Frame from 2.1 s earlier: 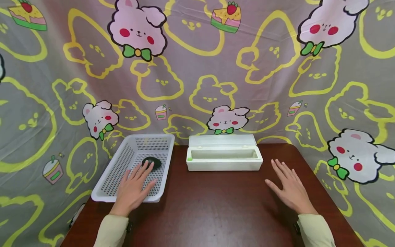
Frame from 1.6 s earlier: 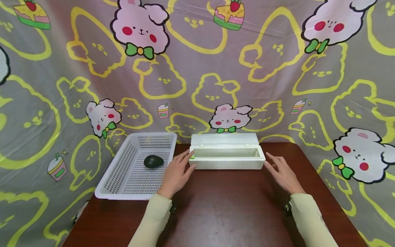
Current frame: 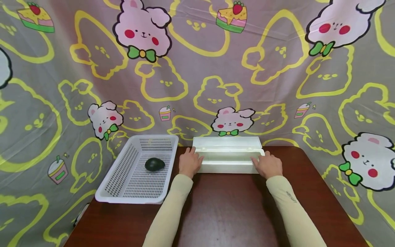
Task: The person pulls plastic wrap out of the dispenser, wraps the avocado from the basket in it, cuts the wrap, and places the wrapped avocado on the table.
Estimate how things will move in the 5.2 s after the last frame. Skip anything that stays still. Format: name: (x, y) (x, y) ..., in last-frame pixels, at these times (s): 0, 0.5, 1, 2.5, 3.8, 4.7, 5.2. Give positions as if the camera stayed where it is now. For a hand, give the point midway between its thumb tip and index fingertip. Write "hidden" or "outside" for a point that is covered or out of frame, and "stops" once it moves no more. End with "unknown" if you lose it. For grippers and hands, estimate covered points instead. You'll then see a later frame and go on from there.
clear plastic wrap sheet: hidden hidden hidden (227, 156) (227, 149) (229, 142) (230, 144)
left hand: (199, 158) (199, 158) (198, 157) (197, 154) (198, 143) (197, 134) (197, 137)
right hand: (257, 162) (257, 161) (256, 163) (255, 156) (257, 145) (261, 136) (264, 138)

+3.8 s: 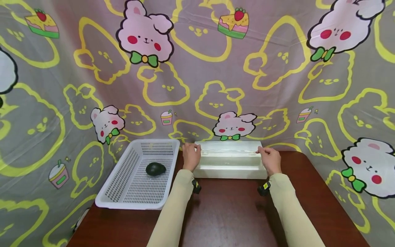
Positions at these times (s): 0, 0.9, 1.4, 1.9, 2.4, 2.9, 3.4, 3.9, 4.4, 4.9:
clear plastic wrap sheet: (228, 153) (231, 147) (232, 149) (232, 159) (233, 172) (233, 186) stops
left hand: (199, 147) (199, 138) (199, 141) (199, 154) (199, 175) (198, 195) (198, 201) (198, 203) (197, 195) (201, 174)
right hand: (259, 149) (263, 140) (265, 142) (269, 154) (270, 177) (267, 197) (266, 204) (265, 205) (265, 193) (259, 175)

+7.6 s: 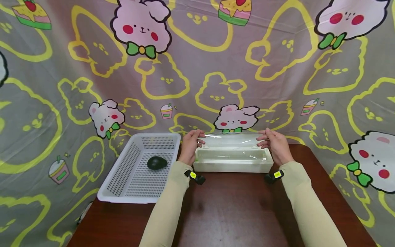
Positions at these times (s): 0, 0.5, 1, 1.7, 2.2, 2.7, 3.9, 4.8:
clear plastic wrap sheet: (232, 144) (234, 146) (236, 166) (236, 202) (235, 205) (235, 205) (235, 196) (235, 196)
left hand: (202, 131) (201, 130) (200, 152) (202, 202) (202, 211) (198, 211) (197, 164) (197, 160)
right hand: (262, 130) (266, 131) (270, 154) (268, 199) (265, 210) (270, 208) (268, 164) (266, 158)

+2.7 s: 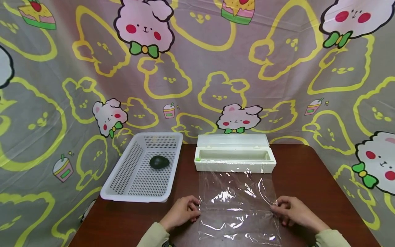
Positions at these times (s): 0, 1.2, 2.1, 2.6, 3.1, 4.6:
clear plastic wrap sheet: (237, 205) (237, 197) (237, 197) (237, 197) (237, 192) (233, 163)
left hand: (200, 211) (199, 163) (199, 159) (196, 161) (205, 161) (204, 138)
right hand: (273, 209) (271, 164) (269, 159) (270, 161) (262, 162) (265, 138)

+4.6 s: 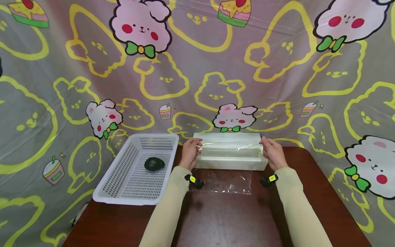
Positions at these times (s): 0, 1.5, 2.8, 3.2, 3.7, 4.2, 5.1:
clear plastic wrap sheet: (228, 165) (230, 167) (230, 200) (230, 203) (230, 209) stops
left hand: (200, 140) (201, 161) (202, 199) (199, 214) (198, 220) (195, 222) (194, 162)
right hand: (261, 141) (265, 156) (263, 204) (268, 213) (266, 222) (265, 221) (266, 163)

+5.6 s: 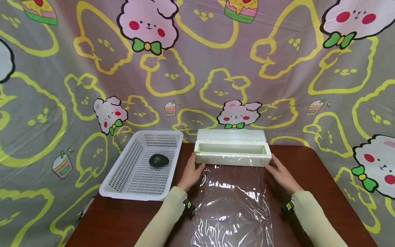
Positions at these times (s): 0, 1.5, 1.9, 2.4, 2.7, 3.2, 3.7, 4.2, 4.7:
left hand: (198, 158) (184, 142) (169, 137) (157, 137) (156, 139) (157, 148) (163, 157) (165, 160) (166, 160)
right hand: (269, 158) (256, 145) (253, 145) stops

